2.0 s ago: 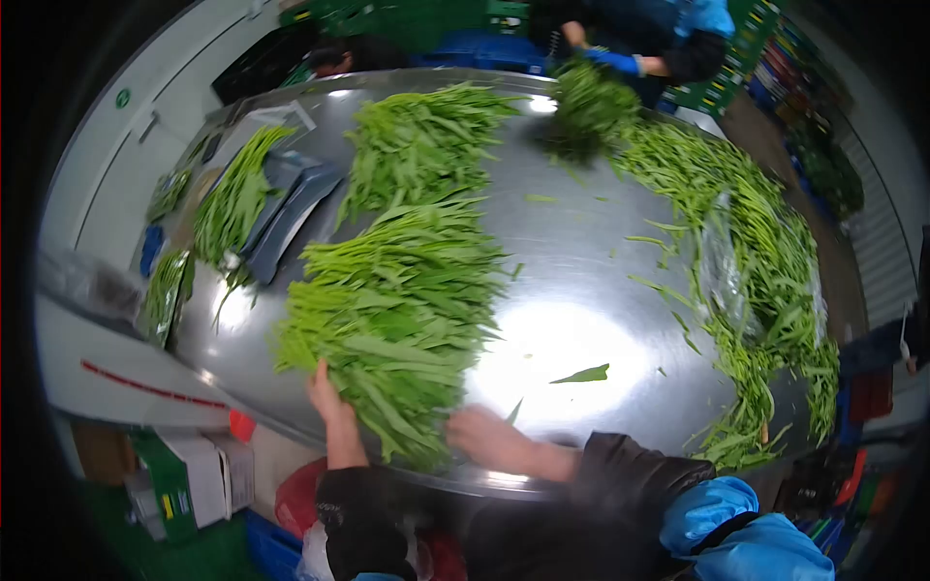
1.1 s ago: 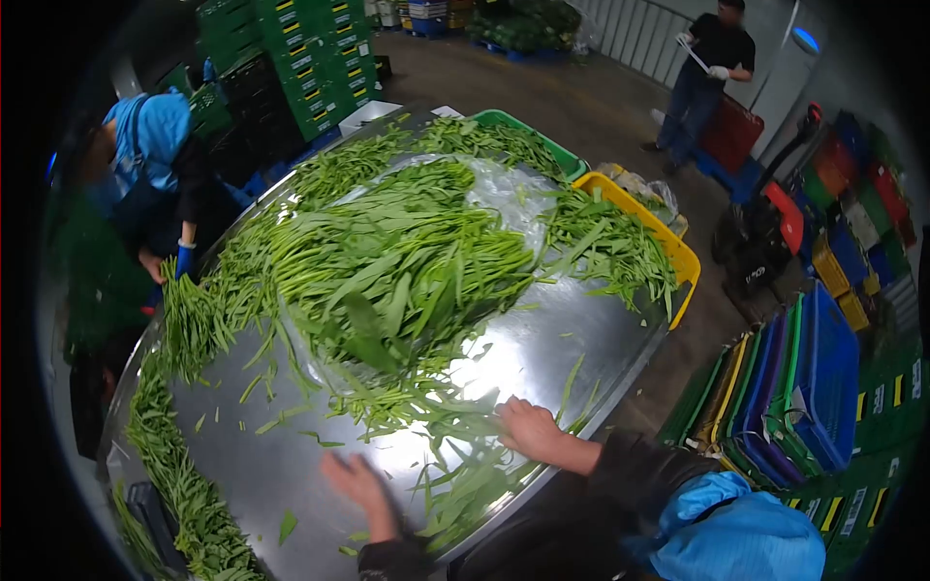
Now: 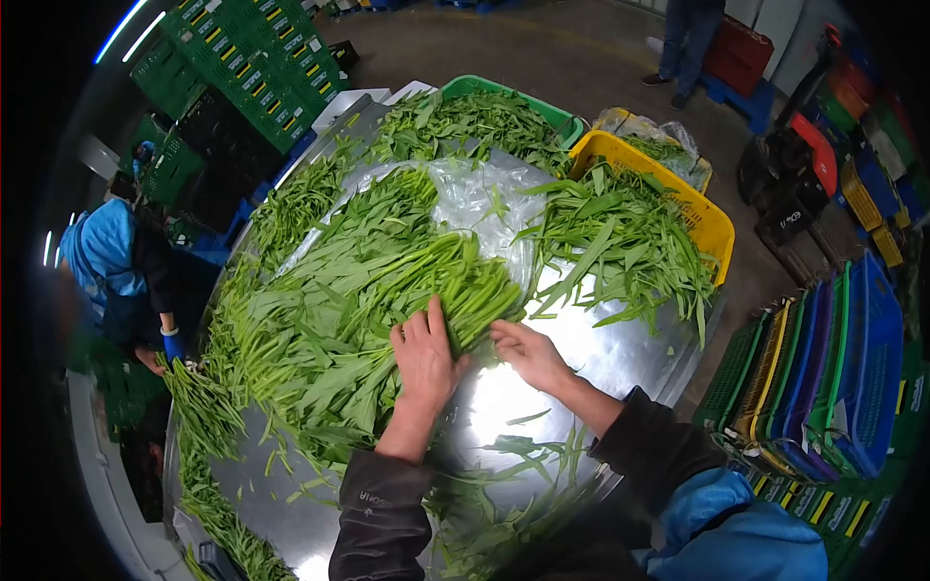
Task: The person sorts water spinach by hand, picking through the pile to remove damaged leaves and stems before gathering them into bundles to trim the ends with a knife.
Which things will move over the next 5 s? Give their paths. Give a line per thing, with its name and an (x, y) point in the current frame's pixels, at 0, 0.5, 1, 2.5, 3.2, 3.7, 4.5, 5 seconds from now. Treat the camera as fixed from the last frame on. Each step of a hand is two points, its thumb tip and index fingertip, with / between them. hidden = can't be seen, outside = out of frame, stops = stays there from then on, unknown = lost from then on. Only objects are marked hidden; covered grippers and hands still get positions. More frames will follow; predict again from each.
bunch of water spinach: (433, 308) (402, 293) (471, 334) (310, 342) (240, 551) (369, 546) (332, 552) (304, 504)
wooden-handled knife: (589, 403) (589, 403) (589, 403) (589, 403) (589, 403) (592, 375) hidden hidden
left hand: (465, 362)/(431, 297) (398, 329)/(373, 290) (459, 373)/(429, 323) (340, 373)/(313, 342) (185, 569)/(164, 534) (386, 556)/(353, 533) (351, 527)/(331, 507) (407, 391)/(387, 362)
right hand: (500, 350)/(496, 323) (509, 364)/(500, 341) (503, 342)/(476, 314) (442, 264)/(430, 235) (485, 337)/(473, 315) (584, 413)/(587, 394) (395, 314)/(394, 298) (398, 312)/(391, 304)

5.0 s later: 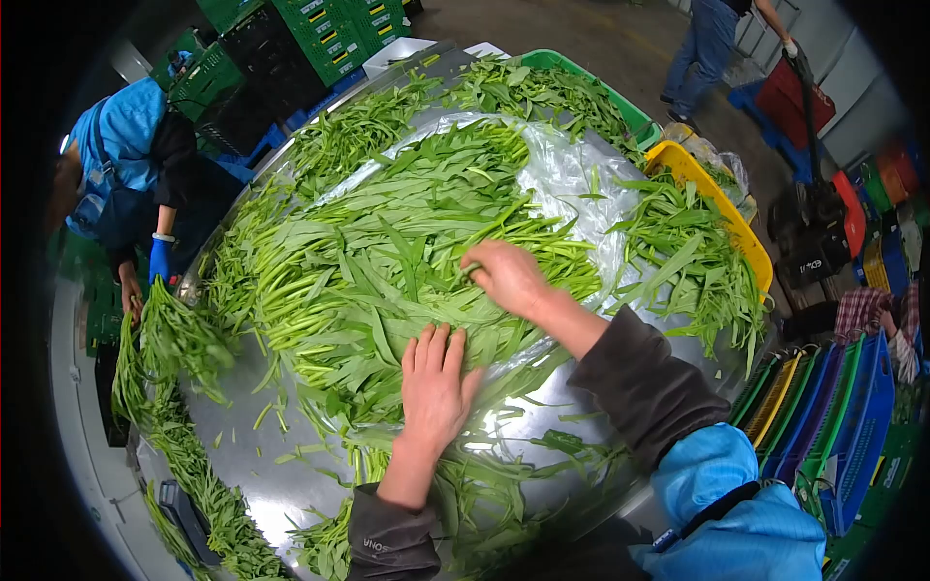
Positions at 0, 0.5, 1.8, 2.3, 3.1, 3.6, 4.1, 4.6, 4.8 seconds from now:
leafy water spinach sprig: hidden hidden hidden (472, 217) (757, 150) hidden hidden hidden hidden
pale water spinach leaf: hidden hidden hidden hidden hidden hidden (452, 218) (534, 189) (646, 158)
left hand: (475, 370)/(459, 332) (480, 379)/(459, 338) (498, 380)/(475, 336) (490, 349)/(454, 302) (465, 316)/(434, 287) (480, 371)/(448, 343) (467, 362)/(433, 322) (477, 337)/(444, 300) (477, 337)/(443, 298)
right hand: (476, 276)/(468, 265) (477, 238)/(475, 208) (445, 305)/(441, 282) (486, 221)/(479, 221) (768, 162)/(758, 165) (502, 265)/(500, 250) (462, 232)/(465, 233) (540, 196)/(546, 207) (664, 197)/(671, 182)

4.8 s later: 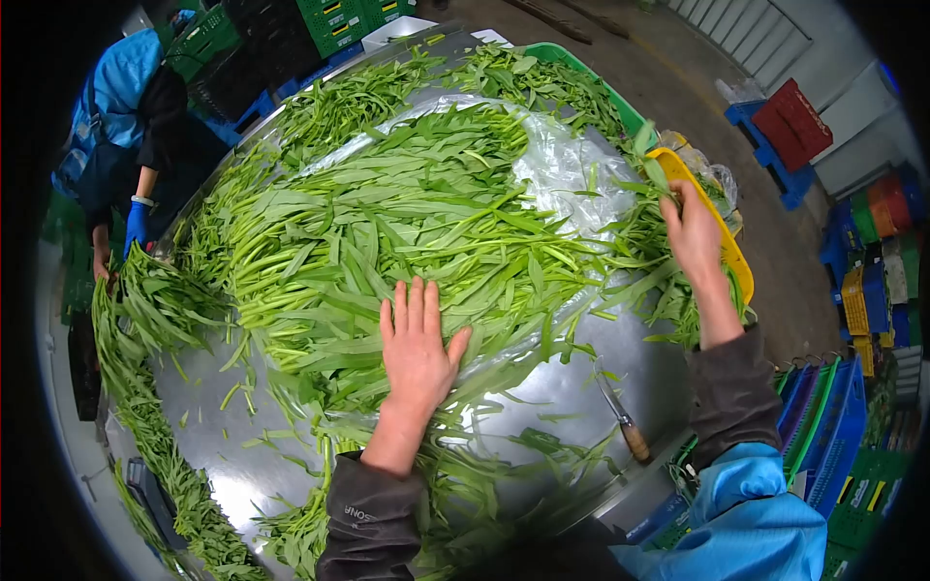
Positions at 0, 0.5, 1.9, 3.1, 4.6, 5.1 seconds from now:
bunch of water spinach: (311, 516) (311, 516) (306, 528) (305, 536) outside outside
wooden-handled knife: (625, 421) (622, 432) (367, 494) (512, 517) stops
left hand: (463, 329)/(430, 285) (466, 529)/(454, 505) (358, 491)/(319, 471) (339, 559)/(280, 532) outside outside
right hand: (666, 204)/(674, 189) (629, 422)/(638, 407) (378, 508)/(382, 490) (309, 548)/(316, 547) (368, 541)/(356, 526) (390, 514)/(390, 482)

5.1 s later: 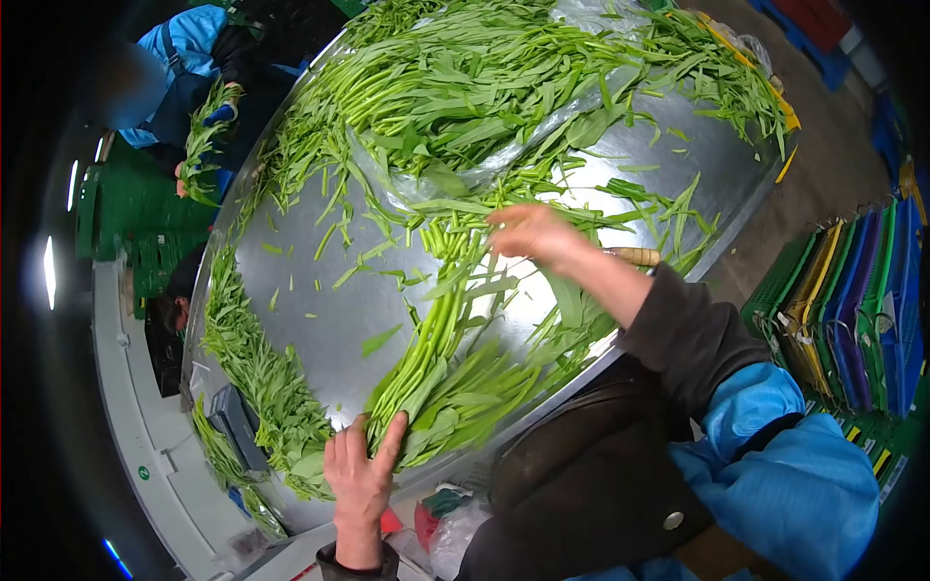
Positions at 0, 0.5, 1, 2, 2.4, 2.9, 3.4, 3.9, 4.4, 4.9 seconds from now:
bunch of water spinach: (433, 378) (435, 382) (437, 380) (463, 394) (456, 375) (454, 374) (432, 390) (436, 393) (427, 395) (428, 399)
left hand: (384, 446)/(400, 415) (377, 450)/(396, 420) (371, 454)/(368, 412) (385, 451)/(393, 441) (378, 445)/(381, 427) (391, 445)/(376, 411) (388, 451)/(348, 418) (402, 458)/(347, 418) (400, 461)/(344, 418) (409, 463)/(364, 412)
right hand: (488, 240)/(487, 222) (492, 226)/(488, 217) (474, 289)/(459, 294) (490, 305)/(461, 288) (472, 287)/(453, 272) (461, 274)/(439, 249) (514, 215)/(519, 184) (515, 191)/(502, 191) (507, 208)/(491, 217) (462, 301)/(438, 277)

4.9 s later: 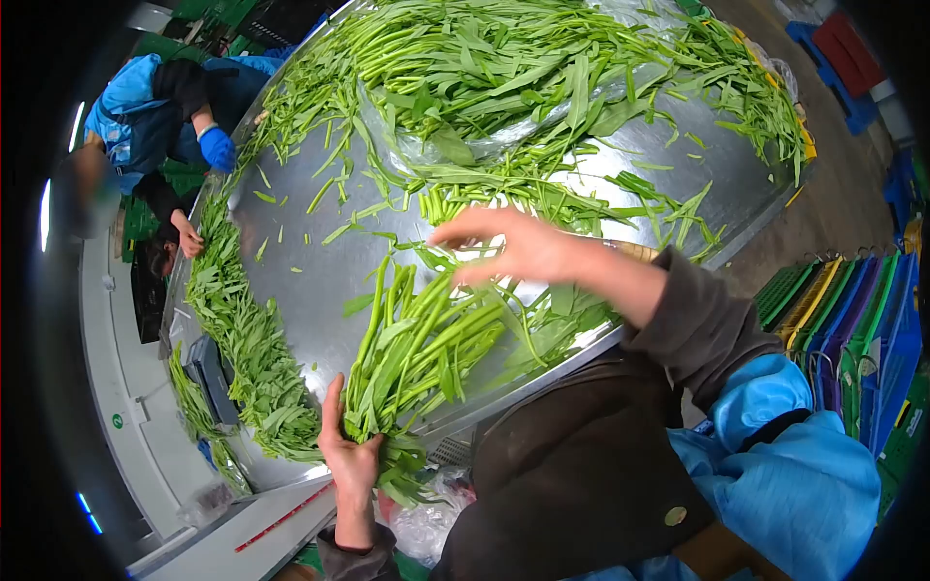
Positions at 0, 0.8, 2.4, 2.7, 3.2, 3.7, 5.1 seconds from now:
bunch of water spinach: (407, 370) (411, 366) (385, 377) (385, 373) (373, 373) (361, 389) (347, 417)
left hand: (381, 434)/(340, 377) (386, 437)/(350, 379) (384, 436)/(356, 389) (389, 432)/(360, 382) (385, 432)/(368, 399) (366, 447)/(357, 414) (353, 473)/(339, 432)
right hand: (456, 274)/(434, 246) (462, 270)/(454, 263) (531, 213)/(535, 182) (409, 287)/(387, 250) (402, 322)/(413, 321) (447, 222)/(457, 194) (376, 236)/(388, 251)

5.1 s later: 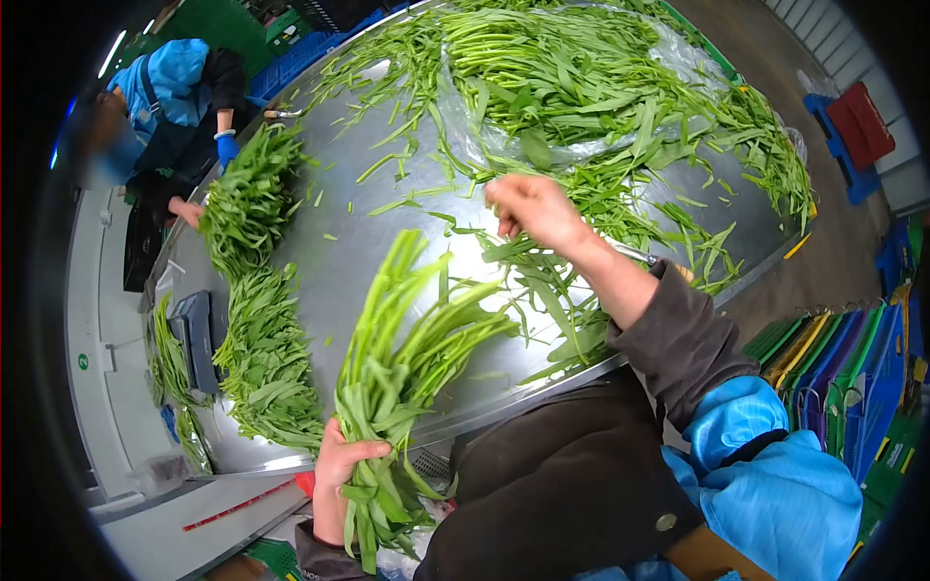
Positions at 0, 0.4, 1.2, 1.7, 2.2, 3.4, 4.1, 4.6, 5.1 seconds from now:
bunch of water spinach: (392, 385) (384, 373) (432, 383) (415, 380) (413, 385) (374, 408) (375, 419) (403, 412) (397, 415)
left hand: (389, 450)/(378, 402) (379, 437)/(373, 402) (422, 448)/(423, 412) (419, 453)/(402, 400) (403, 457)/(391, 409) (369, 466)/(370, 432) (378, 481)/(370, 432) (404, 477)/(395, 430) (398, 482)/(389, 437)
right hand: (488, 193)/(488, 214) (531, 215)/(525, 233) (478, 295)/(466, 291) (500, 291)/(486, 253) (469, 308)/(460, 303) (443, 313)/(442, 322) (430, 268)/(427, 262) (432, 245)/(434, 234) (407, 309)/(403, 298)

